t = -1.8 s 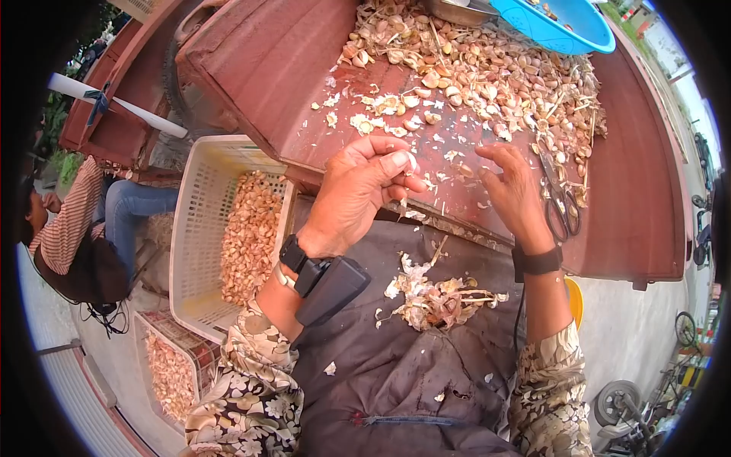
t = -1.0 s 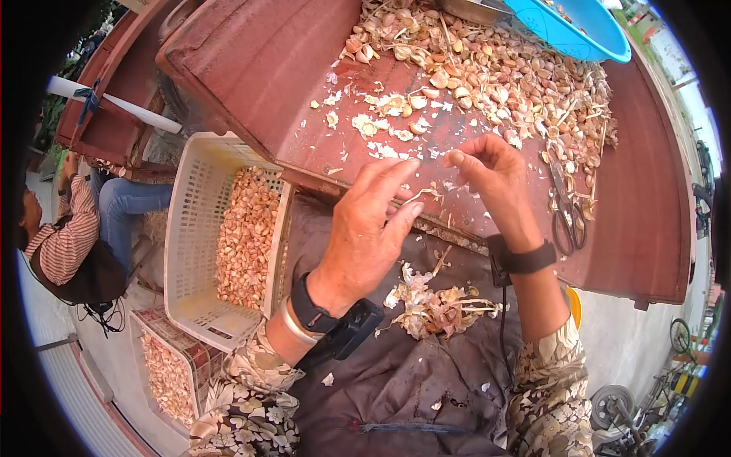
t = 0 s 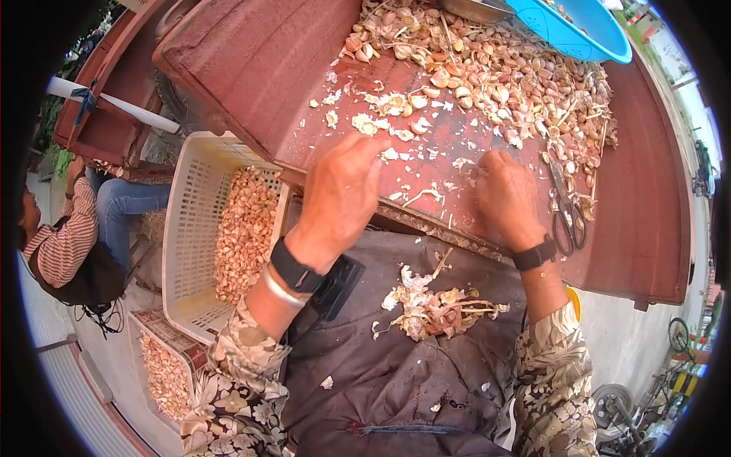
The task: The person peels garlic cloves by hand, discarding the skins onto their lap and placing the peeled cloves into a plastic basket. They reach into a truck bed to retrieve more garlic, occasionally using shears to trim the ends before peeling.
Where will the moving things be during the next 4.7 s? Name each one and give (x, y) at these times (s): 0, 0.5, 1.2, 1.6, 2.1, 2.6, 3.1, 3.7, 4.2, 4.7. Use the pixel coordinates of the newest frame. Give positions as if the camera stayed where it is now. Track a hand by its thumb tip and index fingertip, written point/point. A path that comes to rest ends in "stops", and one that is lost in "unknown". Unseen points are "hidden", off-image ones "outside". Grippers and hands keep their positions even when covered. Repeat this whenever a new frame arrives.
round garlic clove: hidden hidden hidden hidden hidden hidden (460, 181) (461, 315) hidden hidden
left hand: (373, 161)/(383, 144) (462, 161)/(468, 149) (501, 207)/(507, 202) (378, 112)/(384, 109) (497, 248)/(508, 240) (435, 135)/(444, 134) (446, 171)/(462, 157) (458, 314)/(476, 294) outside outside
right hand: (484, 173)/(485, 165) (531, 214)/(514, 215) (534, 219)/(522, 218) (525, 232)/(515, 234) (510, 227)/(495, 229) (521, 252)/(509, 255) (520, 265)/(507, 269) (477, 298)/(465, 305) (256, 322)/(274, 221) (400, 106)/(413, 103)

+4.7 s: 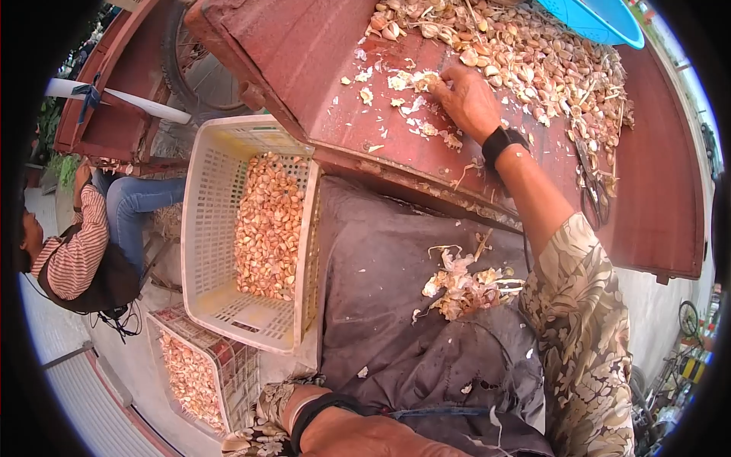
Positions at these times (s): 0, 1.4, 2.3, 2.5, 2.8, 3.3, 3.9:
black metal shears: (591, 192) (591, 192) (591, 192) (591, 192) (591, 192) (610, 210) (598, 177)
left hand: outside (301, 214)/(303, 195) outside outside (274, 356)/(271, 303) (273, 240)/(270, 213) (462, 158)/(473, 145)
right hand: (435, 84)/(446, 80) (477, 107)/(474, 99) (427, 119)/(419, 96) (494, 198)/(490, 168) (556, 231)/(558, 207) (611, 218)/(617, 214) (604, 195)/(609, 179)

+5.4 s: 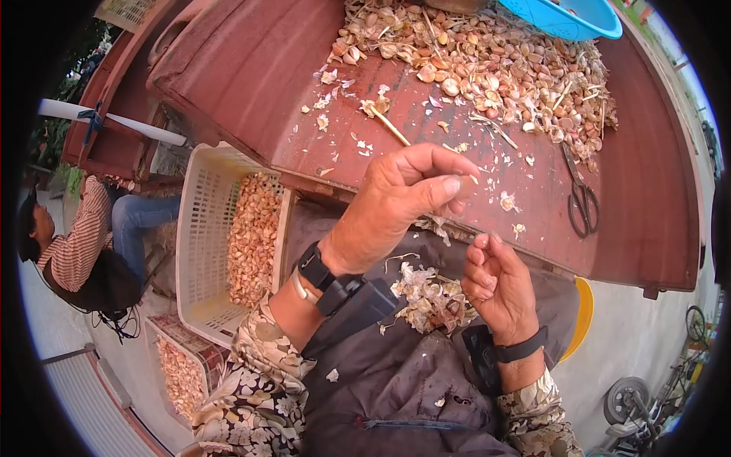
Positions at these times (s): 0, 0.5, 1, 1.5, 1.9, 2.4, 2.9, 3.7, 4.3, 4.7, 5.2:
dry garlic stalk: (388, 123) (362, 119) (412, 129) (521, 369) hidden hidden hidden hidden outside outside hidden
garlic piece with loose skin: hidden hidden hidden hidden hidden (470, 144) (472, 189) (465, 303) (332, 253) (268, 226) (219, 203)
left hand: (456, 179)/(465, 177) outside (194, 398)/(191, 386) (242, 253)/(243, 230) (449, 85)/(444, 78) (471, 133)/(470, 127) outside (477, 314)/(484, 289) unknown
right hand: (498, 235)/(481, 241) (359, 123)/(363, 117) (404, 100)/(401, 98) (524, 337)/(526, 336) (559, 412)/(564, 407) (505, 187)/(504, 172) (479, 159)/(482, 140) (490, 303)/(483, 287) (539, 336)/(578, 321) (539, 331)/(575, 314) (590, 163)/(586, 161)

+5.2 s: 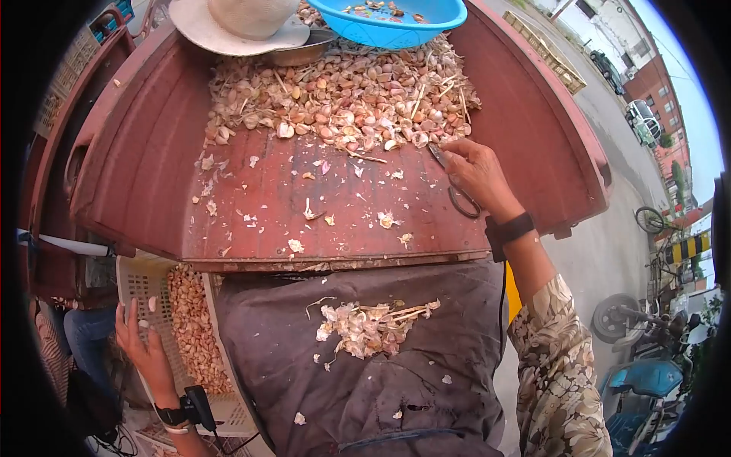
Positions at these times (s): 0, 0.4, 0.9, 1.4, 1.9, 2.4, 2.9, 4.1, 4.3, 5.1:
papery garlic clove: hidden hidden (362, 235) (378, 283) hidden hidden hidden hidden hidden hidden
white garlic clove: hidden hidden hidden hidden hidden (326, 313) (303, 367) hidden hidden hidden
large pale garlic clove: (286, 130) (286, 130) (286, 130) (286, 130) (286, 130) (286, 130) (286, 130) hidden hidden (330, 394)
left hand: (139, 324)/(130, 307) (175, 339)/(175, 322) (368, 255)/(361, 231) (370, 291)/(371, 273) (176, 332)/(169, 316) (331, 315)/(327, 303) (257, 376)/(243, 353) (286, 146)/(278, 137) (287, 146)/(284, 139) (309, 412)/(294, 378)
right hand: (448, 154)/(447, 154) (387, 144)/(394, 140) (377, 240)/(370, 238) (380, 256)/(372, 283) (368, 166)/(374, 161) (334, 320)/(339, 313) (317, 371)/(321, 368) (341, 204)/(332, 185) (343, 200)/(337, 181) (313, 390)/(299, 376)

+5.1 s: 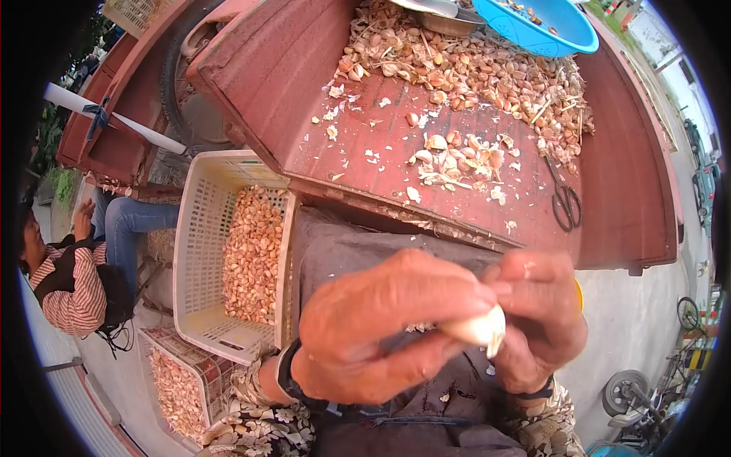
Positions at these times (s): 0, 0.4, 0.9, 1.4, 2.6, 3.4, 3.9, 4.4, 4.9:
large pale garlic clove: (480, 328) (272, 241) (220, 213) hidden hidden hidden hidden hidden hidden
pinkish garlic clove: (435, 143) (435, 143) hidden hidden (211, 252) hidden hidden hidden hidden
left hand: (464, 341)/(481, 292) outside (203, 270)/(188, 242) (340, 259)/(351, 238) (217, 256)/(205, 238) (365, 221)/(365, 201) outside (176, 299)/(164, 284) (238, 261)/(237, 246)
right hand: (470, 317)/(482, 292) outside (443, 145)/(437, 134) outside/(426, 450) (469, 138)/(475, 136) (421, 147)/(420, 138) outside (236, 324)/(205, 291) (425, 153)/(420, 141)

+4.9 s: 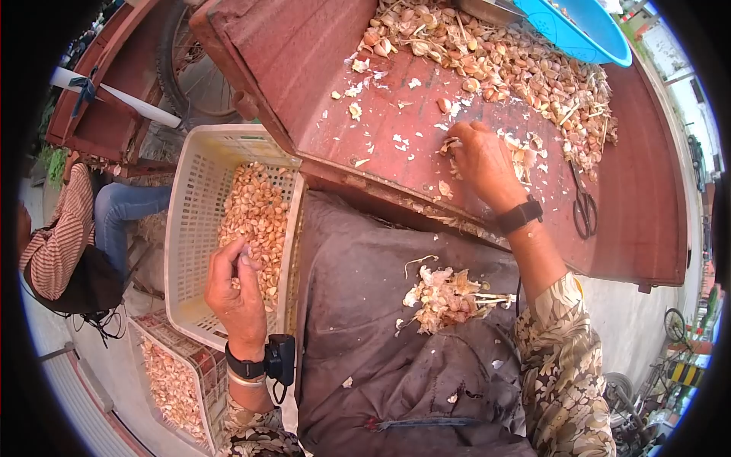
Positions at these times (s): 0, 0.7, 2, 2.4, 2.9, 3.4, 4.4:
left hand: (242, 259)/(241, 241) (396, 183)/(407, 168) outside outside outside (317, 249)/(321, 224) outside

